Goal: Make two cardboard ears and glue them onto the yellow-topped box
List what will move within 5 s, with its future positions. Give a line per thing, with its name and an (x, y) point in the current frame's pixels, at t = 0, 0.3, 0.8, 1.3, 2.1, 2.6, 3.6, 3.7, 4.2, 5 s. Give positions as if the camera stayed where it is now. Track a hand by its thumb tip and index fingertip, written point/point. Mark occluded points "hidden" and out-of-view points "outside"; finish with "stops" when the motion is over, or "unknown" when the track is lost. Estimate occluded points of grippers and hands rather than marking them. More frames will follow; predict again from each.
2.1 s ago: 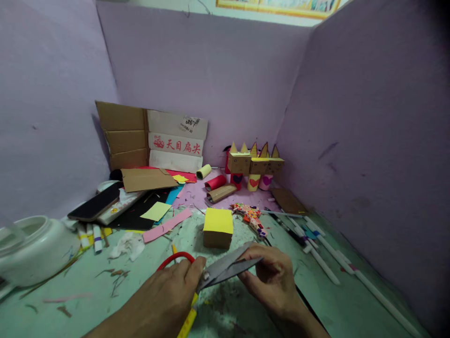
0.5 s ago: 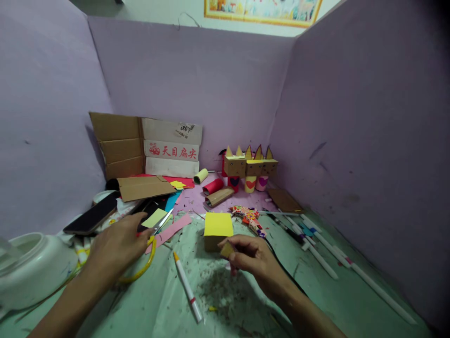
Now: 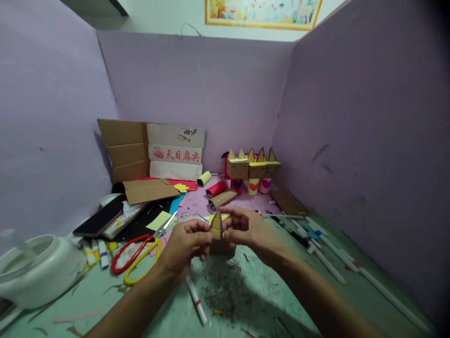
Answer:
triangular cardboard ear: (218, 225) (219, 229) (223, 228) (222, 235) (230, 222) (237, 212) (232, 216) stops
triangular cardboard ear: (216, 227) (217, 229) (220, 228) (220, 235) (208, 218) (210, 208) (214, 215) stops
left hand: (215, 238)/(212, 236) (218, 237)/(219, 240) (227, 239)/(218, 225) (230, 255)/(234, 243) (210, 225)/(206, 225) (208, 216)/(208, 215) (213, 221)/(212, 222) stops
right hand: (222, 238)/(215, 215) (221, 241)/(223, 237) (223, 240)/(227, 238) (221, 256)/(225, 238) (234, 228)/(234, 226) (240, 218)/(241, 219) (235, 221)/(236, 222) stops

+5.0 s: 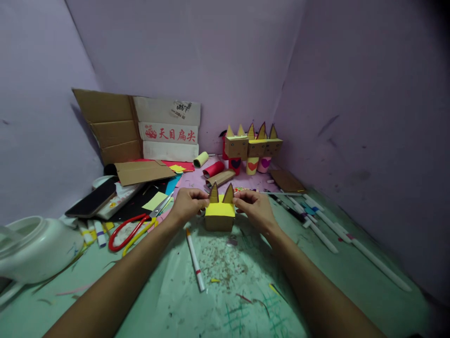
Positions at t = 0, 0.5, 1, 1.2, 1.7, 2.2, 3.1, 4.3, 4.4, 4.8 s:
triangular cardboard ear: (229, 194) (230, 193) (235, 191) (232, 191) (206, 195) (191, 191) (197, 192) (195, 192) (195, 192) (192, 191)
triangular cardboard ear: (214, 194) (214, 193) (196, 208) stops
colorful patterned glue gun: (251, 191) (251, 191) (251, 191) (251, 191) (251, 191) (246, 196) (261, 173) (229, 198) (227, 196) (210, 193)
left hand: (211, 202)/(210, 202) (210, 201)/(209, 200) (191, 211)/(188, 215) (195, 196)/(193, 201) (204, 198)/(200, 200) (191, 192)/(187, 193) (200, 192)/(198, 196) (196, 195)/(193, 198) (196, 194)/(192, 198) (191, 195)/(190, 199)
right hand: (232, 200)/(233, 202) (235, 198)/(236, 199) (235, 197)/(239, 198) (235, 198)/(237, 199) (241, 194)/(238, 193) (252, 206)/(260, 212) (259, 187)/(255, 192) (238, 214)/(247, 214) (237, 212)/(241, 211) (226, 208)/(220, 204)

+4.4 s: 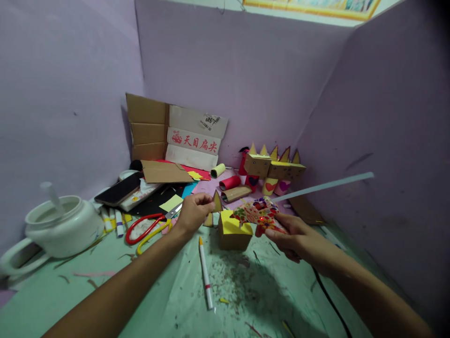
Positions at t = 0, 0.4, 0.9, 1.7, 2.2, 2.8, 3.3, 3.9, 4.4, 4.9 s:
triangular cardboard ear: (217, 202) (214, 200) (213, 202) (214, 201) (213, 201) (219, 202) (229, 204) (231, 207) stops
colorful patterned glue gun: (258, 214) (246, 207) (242, 208) (245, 208) (250, 209) (264, 214) (269, 220) stops
left hand: (218, 204)/(214, 207) (213, 204)/(211, 207) (213, 205)/(210, 208) (213, 203)/(210, 206) (212, 204)/(210, 207) (220, 205)/(217, 206) (230, 207)/(228, 208) (230, 210)/(229, 209) (229, 211)/(229, 212) (226, 212)/(227, 211)
right hand: (261, 231)/(263, 231) (251, 226)/(245, 219) (250, 225)/(241, 219) (253, 223)/(242, 219) (258, 225)/(246, 218) (263, 217)/(264, 227) (237, 241)/(247, 198) (234, 242)/(242, 204) stops

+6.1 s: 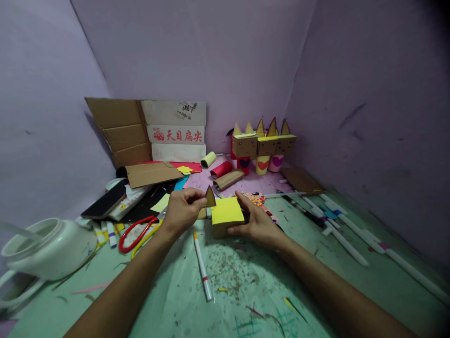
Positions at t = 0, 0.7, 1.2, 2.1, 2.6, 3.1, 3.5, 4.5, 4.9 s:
left hand: (207, 200)/(209, 201) (209, 199)/(212, 200) (210, 199)/(214, 200) (212, 202)/(217, 202) (210, 202)/(214, 205) (211, 202)/(216, 204) (212, 201)/(214, 201) (204, 192)/(204, 192) (192, 189)/(194, 191)

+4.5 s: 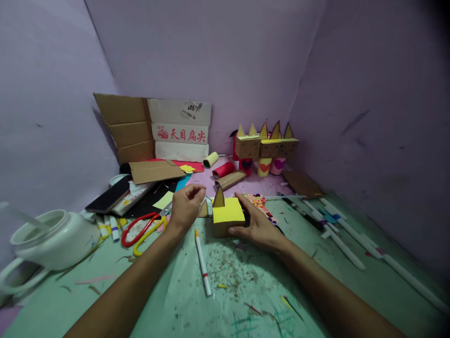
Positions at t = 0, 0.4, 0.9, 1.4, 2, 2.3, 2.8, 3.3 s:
left hand: (207, 191)/(207, 191) (196, 187)/(197, 189) (209, 193)/(210, 191) (217, 198)/(217, 198) (214, 199)/(214, 203) (214, 200)/(214, 203) (214, 200)/(215, 203) (216, 199)/(216, 201)
right hand: (228, 231)/(233, 192) (228, 232)/(235, 191) (237, 213)/(236, 195) (230, 225)/(232, 209) (229, 224)/(231, 214) stops

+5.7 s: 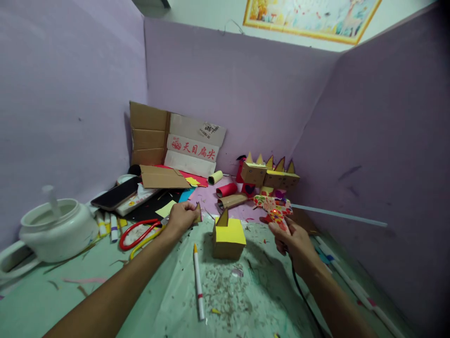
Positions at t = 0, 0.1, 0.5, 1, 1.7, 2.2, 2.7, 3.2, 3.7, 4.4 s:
triangular cardboard ear: hidden (199, 212) (199, 219) (200, 220) (200, 221) (200, 221) (200, 221) (200, 221) (200, 222) (200, 212)
colorful patterned glue gun: (274, 208) (277, 208) (276, 224) (267, 226) (260, 224) (264, 224) (269, 223) (257, 221) (254, 220) (258, 219)
right hand: (268, 222)/(270, 226) (274, 224)/(275, 232) (275, 241)/(280, 245) (271, 242)/(268, 239) (265, 240)/(266, 238) (270, 240)/(272, 240) (274, 237)/(277, 238) (268, 237)/(268, 237) (268, 235)/(270, 236) (258, 227)/(261, 233)

